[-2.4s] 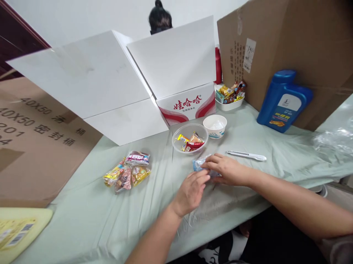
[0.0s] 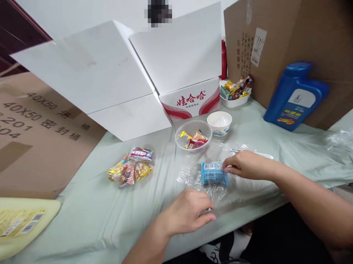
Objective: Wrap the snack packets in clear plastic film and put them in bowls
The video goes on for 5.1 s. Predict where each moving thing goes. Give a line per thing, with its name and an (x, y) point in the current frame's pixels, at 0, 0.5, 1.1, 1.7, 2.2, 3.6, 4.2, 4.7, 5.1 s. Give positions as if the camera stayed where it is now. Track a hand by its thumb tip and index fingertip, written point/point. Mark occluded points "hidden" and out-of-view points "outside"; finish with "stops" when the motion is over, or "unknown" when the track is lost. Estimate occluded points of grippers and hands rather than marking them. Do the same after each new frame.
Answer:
blue snack packet: (213, 174) (214, 173) (220, 171) (200, 126) stops
clear plastic film: (205, 180) (209, 183) (206, 180) (209, 173) (200, 181) (196, 181) (198, 186) (196, 183) (204, 179)
left hand: (216, 214)/(215, 211) (197, 175)/(200, 175) (202, 196)/(198, 168) (202, 200)/(197, 173) (185, 183)/(182, 174) (179, 179)/(175, 180) (172, 180)/(175, 182) (168, 176)/(170, 171) (192, 198)/(196, 179)
right hand: (224, 169)/(224, 171) (225, 175)/(233, 176) (227, 179)/(215, 163) (210, 127)/(199, 119) (228, 183)/(219, 179) (222, 158)/(217, 155) (224, 161)/(218, 158) (221, 161)/(219, 159) (228, 156)/(227, 155)

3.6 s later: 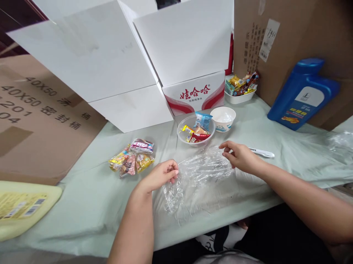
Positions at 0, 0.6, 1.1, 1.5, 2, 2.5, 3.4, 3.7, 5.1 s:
clear plastic film: (197, 175) (199, 179) (197, 176) (205, 173) (200, 173) (201, 169) (196, 166) (200, 166) (219, 173)
left hand: (180, 172)/(177, 172) (174, 173)/(176, 174) (169, 168)/(171, 163) (193, 191)/(197, 173) (178, 176)/(180, 165) (182, 193)/(184, 193) (167, 168)/(165, 167) (173, 163)/(177, 162) (217, 209)/(224, 187)
right hand: (224, 154)/(219, 150) (226, 157)/(220, 154) (223, 156)/(220, 155) (230, 152)/(228, 151) (222, 171)/(220, 158) (237, 176)/(233, 181) (222, 157)/(225, 152) (224, 156)/(226, 158) (217, 167)/(210, 164)

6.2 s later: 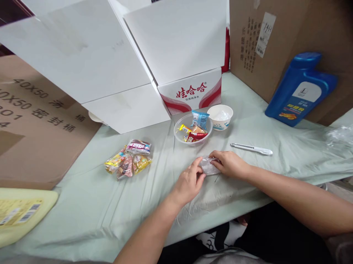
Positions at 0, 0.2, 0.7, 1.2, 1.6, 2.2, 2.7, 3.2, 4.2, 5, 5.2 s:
clear plastic film: (208, 166) (208, 166) (201, 162) (210, 153) (213, 121) (221, 116) stops
purple and white snack packet: (139, 147) (139, 147) (139, 147) (139, 147) (139, 147) (139, 148) (188, 162) (199, 170) (204, 172) (199, 155) (196, 157)
clear plastic film: (139, 147) (139, 147) (139, 147) (139, 147) (139, 147) (139, 148) (186, 158) (195, 167) (205, 171) (192, 156) (192, 156)
white utility knife: (252, 149) (252, 149) (252, 149) (252, 149) (252, 149) (238, 148) (239, 149) (228, 153) (231, 160) (244, 148) (244, 148)
left hand: (202, 174)/(203, 158) (203, 174)/(208, 167) (204, 177)/(207, 174) (197, 171)/(197, 173) (199, 172)/(198, 172) (145, 150)/(133, 143) (192, 178)/(186, 184) (188, 160)/(178, 153) (203, 175)/(201, 167) (166, 161)/(163, 148) (164, 158)/(163, 145)
right hand: (213, 161)/(209, 158) (211, 159)/(209, 157) (208, 167)/(202, 164) (216, 153)/(210, 154) (208, 118)/(217, 121) (238, 141)/(243, 140) (234, 149)/(237, 147) (223, 153)/(221, 152) (225, 161)/(222, 160) (233, 145)/(229, 151) (236, 145)/(229, 149)

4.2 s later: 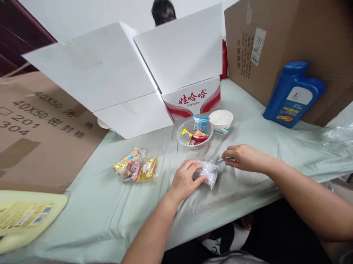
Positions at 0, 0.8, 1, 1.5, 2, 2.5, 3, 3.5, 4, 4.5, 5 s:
purple and white snack packet: (206, 173) (201, 156) (199, 158) (199, 161) (200, 163) (200, 163) (200, 162) (178, 152) (186, 125) stops
clear plastic film: (207, 172) (195, 157) (194, 158) (199, 160) (202, 177) (198, 175) (199, 179) (203, 186) (203, 188) (206, 180) (202, 180)
white utility knife: (232, 160) (243, 147) stops
left hand: (206, 176)/(203, 168) (170, 163)/(167, 151) (169, 160)/(168, 148) (185, 165)/(188, 167) (197, 199)/(199, 202) (191, 173)/(194, 166) (193, 167)/(198, 160) (171, 153)/(172, 154) (173, 154)/(173, 145) (191, 176)/(193, 167) (190, 174)/(192, 169)
right hand: (226, 162)/(223, 161) (232, 146)/(229, 151) (236, 146)/(229, 150) (223, 154)/(218, 158) (222, 178)/(224, 182) (211, 169)/(211, 166) (211, 167)/(205, 160) (217, 156)/(218, 159) (216, 157)/(217, 159) (227, 146)/(224, 145) (236, 209)/(224, 195)

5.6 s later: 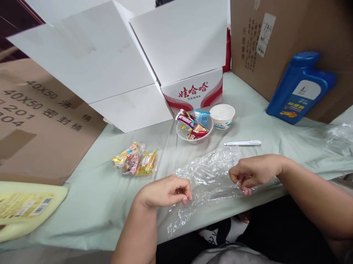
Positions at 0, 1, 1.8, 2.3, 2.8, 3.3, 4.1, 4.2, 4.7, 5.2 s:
clear plastic film: (207, 182) (209, 176) (204, 168) (208, 167) (207, 167) (212, 167) (209, 169) (208, 169) (207, 162) (207, 162)
left hand: (188, 199)/(190, 201) (186, 195)/(189, 196) (179, 164)/(177, 172) (181, 170)/(179, 169) (176, 161)/(174, 159) (202, 187)/(204, 166) (190, 186)/(187, 165) (192, 197)/(191, 179) (178, 171)/(179, 172) (179, 165)/(176, 162)
right hand: (245, 189)/(242, 190) (240, 179)/(241, 180) (225, 149)/(227, 148) (228, 146)/(229, 148) (229, 149)/(229, 148) (228, 145)/(229, 147) (238, 177)/(230, 165) (241, 184)/(230, 173) (241, 160)/(240, 162) (234, 153)/(234, 148)

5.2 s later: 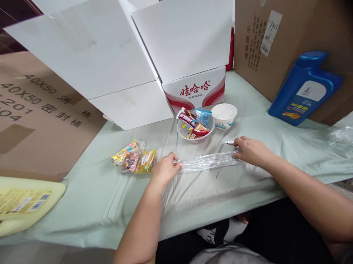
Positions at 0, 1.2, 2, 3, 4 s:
clear plastic film: (207, 161) (220, 165) (213, 160) (209, 162) (209, 147)
left hand: (179, 164)/(176, 161) (215, 200)/(225, 179) (213, 181)/(217, 171) (203, 171)/(210, 172) (202, 170)/(204, 169)
right hand: (235, 154)/(235, 148) (219, 140)/(215, 146) (215, 181)/(208, 159) (212, 155)/(210, 156) (218, 149)/(211, 150)

